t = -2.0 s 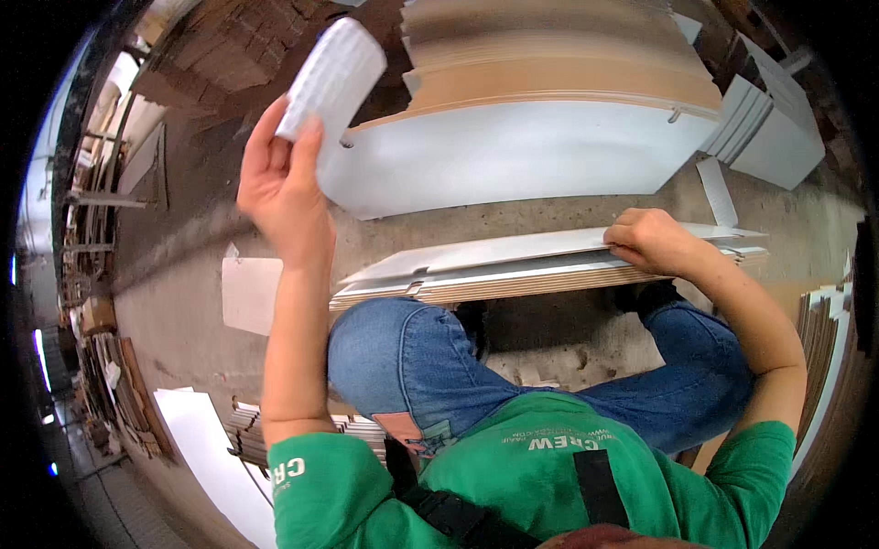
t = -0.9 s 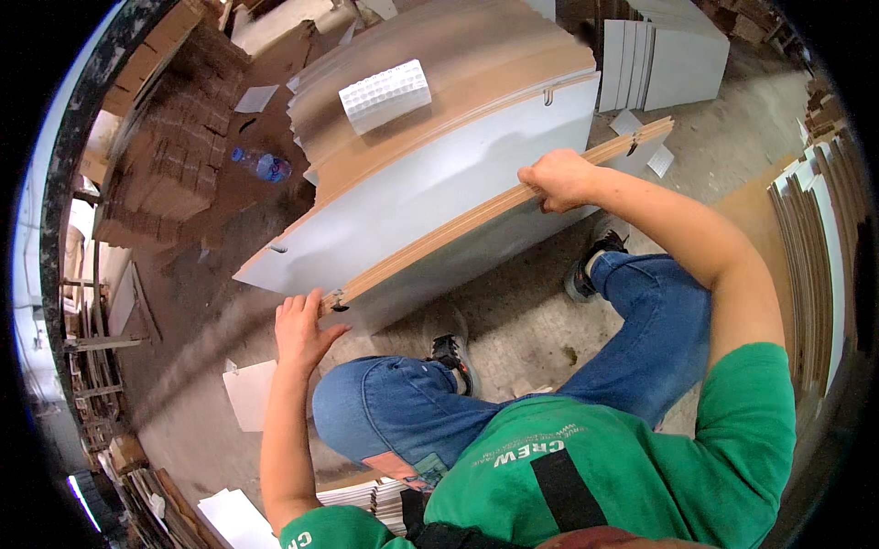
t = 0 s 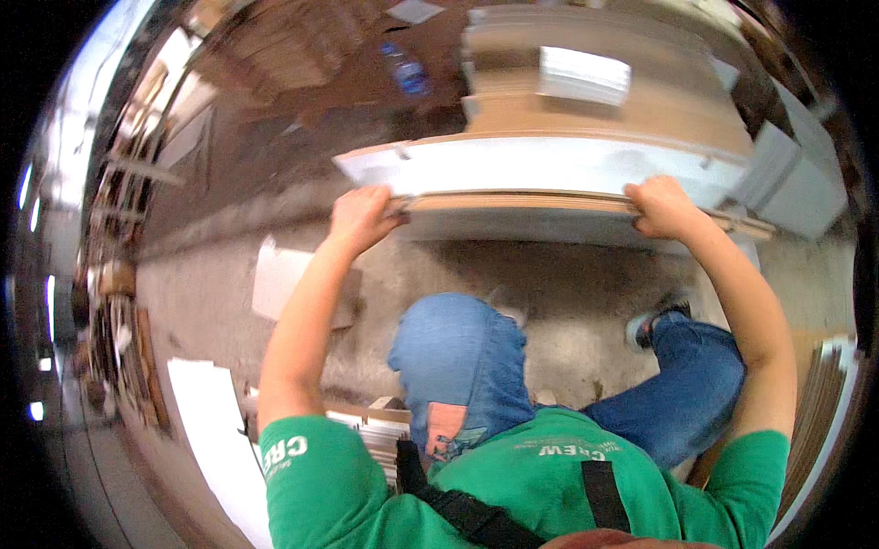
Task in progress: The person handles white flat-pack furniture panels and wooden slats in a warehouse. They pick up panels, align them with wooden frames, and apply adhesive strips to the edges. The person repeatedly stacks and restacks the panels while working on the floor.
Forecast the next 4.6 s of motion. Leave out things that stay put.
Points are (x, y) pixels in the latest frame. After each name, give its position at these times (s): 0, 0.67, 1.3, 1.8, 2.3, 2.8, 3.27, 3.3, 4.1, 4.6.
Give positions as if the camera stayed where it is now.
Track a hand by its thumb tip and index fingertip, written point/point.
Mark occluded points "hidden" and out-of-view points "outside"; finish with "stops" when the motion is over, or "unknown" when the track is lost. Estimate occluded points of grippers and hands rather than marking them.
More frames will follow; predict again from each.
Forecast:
thick bundle of white cardboard panels: (536, 217) (545, 174) (536, 188) stops
thin bundle of white notched cardboard panels: hidden (242, 465) (242, 465) (242, 465) (243, 474) (254, 472) (247, 460) (245, 457) (150, 223) (292, 212)
left hand: (402, 221)/(383, 203) (327, 306)/(329, 291) (289, 515)/(264, 517) (287, 519)/(265, 521) (307, 540)/(316, 538) (293, 539)/(309, 524) outside outside (104, 453)/(93, 409) (210, 295)/(213, 271)
right hand: (646, 221)/(638, 200) (597, 149)/(576, 126) (264, 218)/(287, 213) (196, 338)/(207, 332) (216, 337)/(226, 337) (200, 352)/(223, 321) (177, 445)/(188, 412) (182, 454)/(192, 423) (435, 75)/(383, 21) (614, 164)/(601, 170)

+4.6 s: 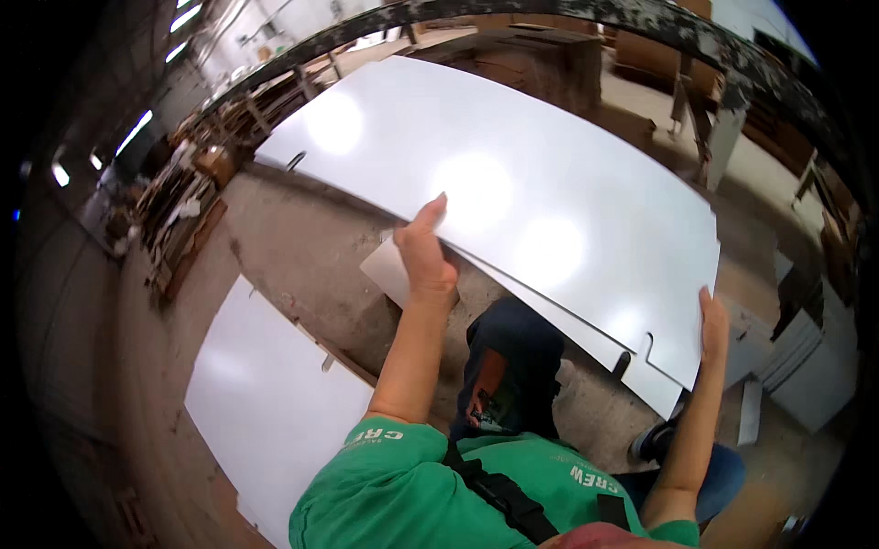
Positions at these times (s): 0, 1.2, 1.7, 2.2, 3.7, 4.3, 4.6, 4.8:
thin bundle of white notched cardboard panels: (515, 199) (549, 326) (635, 340) (645, 355) (608, 329) (608, 335) (624, 343) (630, 333)
left hand: (439, 194)/(439, 187) (383, 286)/(393, 281) (591, 297)/(589, 301) (635, 320)/(627, 327) (484, 234)/(484, 238) (487, 235)/(493, 240) (505, 236)/(510, 242) (511, 229)/(510, 234)
right hand: (704, 288)/(693, 293) (689, 328)/(696, 343) (731, 387)/(736, 408) (748, 402)/(739, 415) (779, 394)/(776, 389) (777, 405)/(771, 403) (779, 411)/(775, 408) (779, 396)/(773, 397)

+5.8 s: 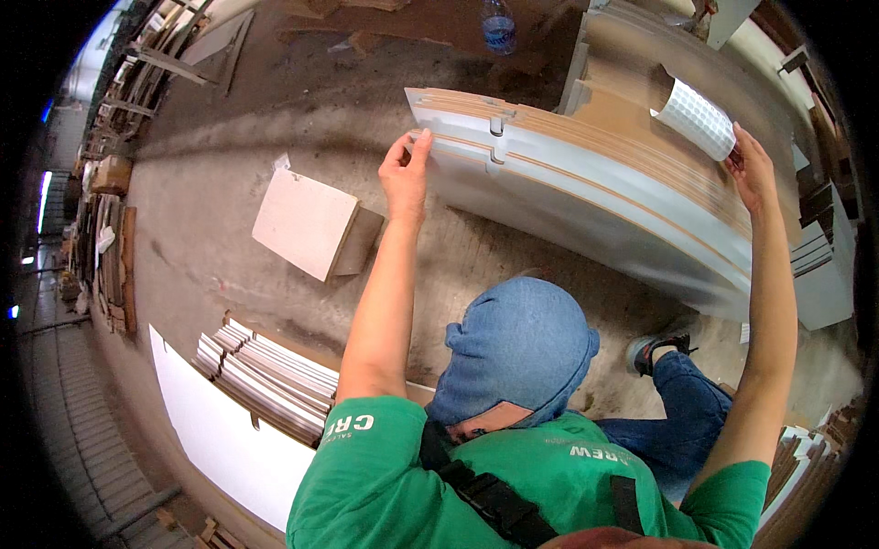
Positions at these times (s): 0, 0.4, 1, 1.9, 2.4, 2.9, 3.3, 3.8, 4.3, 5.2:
white sticker sheet: (696, 118) (688, 127) (672, 167) (567, 230) (434, 167) (379, 122) (368, 101) (370, 113) (367, 106) (370, 115)
thin bundle of white notched cardboard panels: (584, 222) (586, 222) (604, 216) (604, 216) (604, 216) (588, 207) (585, 209) (578, 281) stops
small strip of round stickers: hidden hidden hidden hidden (608, 201) (647, 213) (688, 224) (670, 195) (683, 212) (670, 198)
left hand: (425, 136)/(425, 136) (427, 133)/(420, 126) (518, 146)/(503, 115) (580, 238)/(594, 204) (410, 183)/(414, 151) (423, 112)/(416, 124) (415, 119)/(416, 125) (413, 111)/(404, 120) (417, 110)/(406, 119) (429, 111)/(414, 132)
right hand: (736, 126)/(730, 128) (723, 128)/(716, 128) (706, 202)/(698, 180) (590, 242)/(590, 233) (624, 203)/(614, 198) (648, 214)/(653, 214) (696, 208)/(694, 207) (660, 213)/(666, 199) (680, 214)/(692, 219) (668, 206)/(671, 201)

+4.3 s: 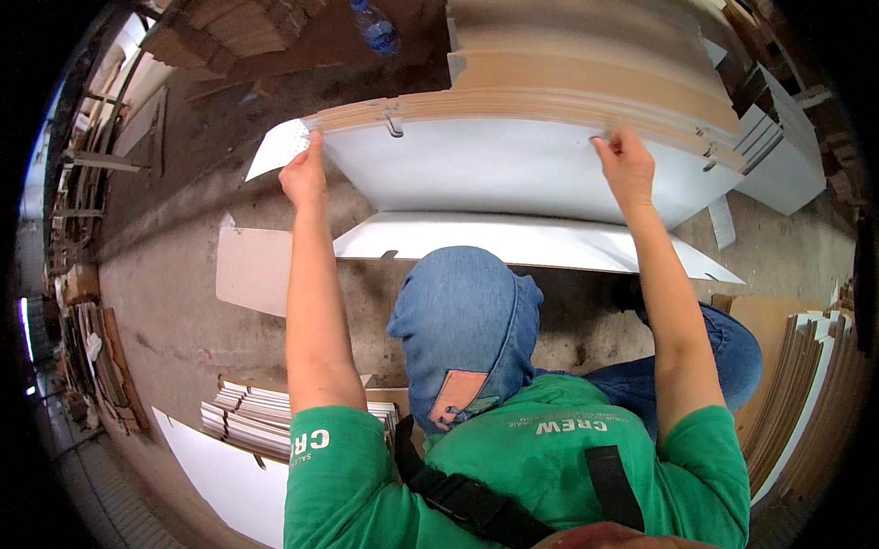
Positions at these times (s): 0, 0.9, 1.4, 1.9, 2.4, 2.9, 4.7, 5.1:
white sticker sheet: (279, 147) (283, 154) (301, 176) (268, 156) (615, 71) (643, 197) (720, 228) (713, 216)
thin bundle of white notched cardboard panels: (522, 242) (522, 242) (522, 242) (540, 198) (661, 209) (770, 408) stops
small strip of round stickers: (600, 139) (581, 129) hidden hidden hidden hidden hidden hidden
left hand: (319, 135)/(315, 147) (330, 132)/(325, 156) (312, 168)/(295, 171) (271, 182)/(257, 166) (583, 130)/(590, 103) (604, 211)/(625, 206) (668, 231)/(690, 225) (662, 229)/(682, 216)
right hand: (598, 141)/(612, 142) (583, 138)/(583, 132) (606, 179)/(617, 165) (618, 196)/(621, 184) (673, 165)/(676, 161) (733, 158)/(727, 146) (545, 508)/(543, 506) (557, 489)/(554, 486)

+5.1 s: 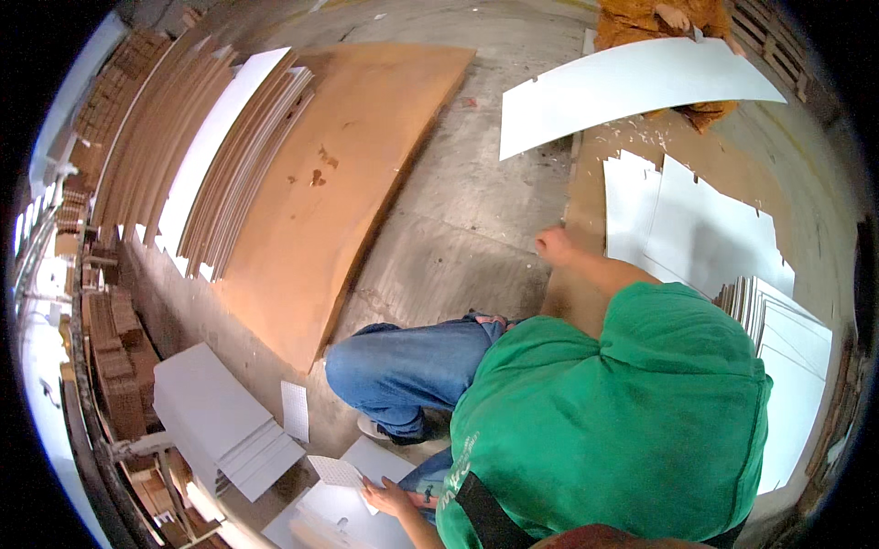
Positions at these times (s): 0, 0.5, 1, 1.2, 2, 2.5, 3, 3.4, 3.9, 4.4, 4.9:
white sticker sheet: (338, 474) (345, 483) (346, 483) (346, 483) (347, 479) (347, 482) (346, 487) (348, 490) (348, 491) (349, 495) (348, 502)
single white notched cardboard panel: (632, 85) (632, 85) (632, 85) (632, 85) (632, 85) (632, 85) (632, 85) (632, 85) (632, 85) (357, 163) (373, 162)
right hand: (539, 243)/(541, 244) (516, 272)/(518, 273) (523, 277)/(524, 276) (520, 279)/(521, 279) (528, 281)/(528, 279) (522, 283)/(523, 281) (517, 288)/(517, 285) (564, 227)/(557, 218) (467, 270)/(461, 254) (505, 129)/(485, 142) (489, 158)/(477, 172)

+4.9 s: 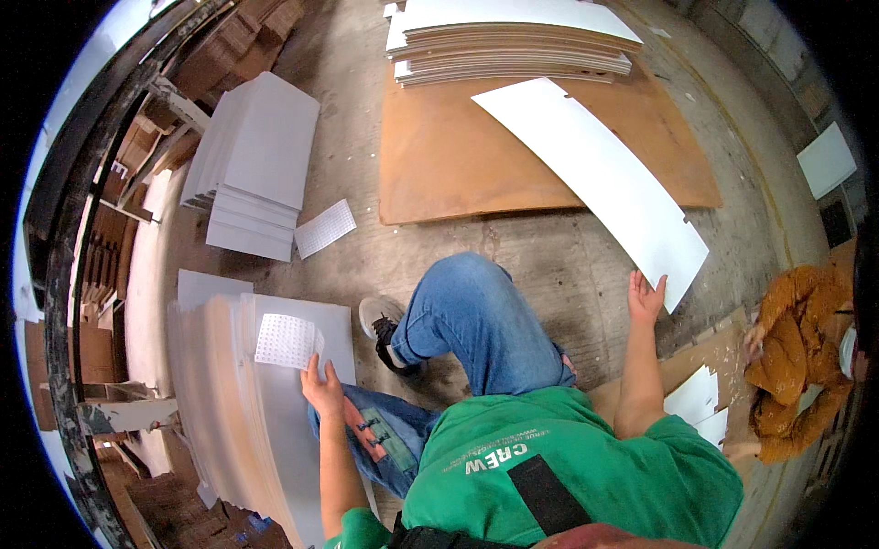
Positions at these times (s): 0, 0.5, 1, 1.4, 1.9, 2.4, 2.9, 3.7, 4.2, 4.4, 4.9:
white sticker sheet: (288, 342) (286, 324) (247, 322) (262, 419) (295, 514) outside (289, 547) (276, 492) (302, 484) (283, 515) (283, 516)
single white notched cardboard panel: (604, 176) (633, 176) (396, 147) (224, 385) (278, 454) (292, 438) (315, 444) stops
left hand: (328, 364)/(316, 355) (324, 340)/(313, 332) (206, 324)/(232, 321) (164, 515)/(170, 474) outside outside outside (294, 485)/(273, 478) (297, 493)/(285, 488) (283, 527)/(272, 528) (286, 526)/(275, 528)
right hand: (666, 276)/(647, 270) (698, 244)/(689, 235) (698, 176)/(674, 162) (422, 157)/(398, 151) (324, 310)/(319, 308) (339, 333)/(346, 332) (359, 341)/(364, 341) (285, 478)/(279, 480) (289, 455)/(285, 453) (311, 396)/(310, 393) (299, 391)/(299, 385)

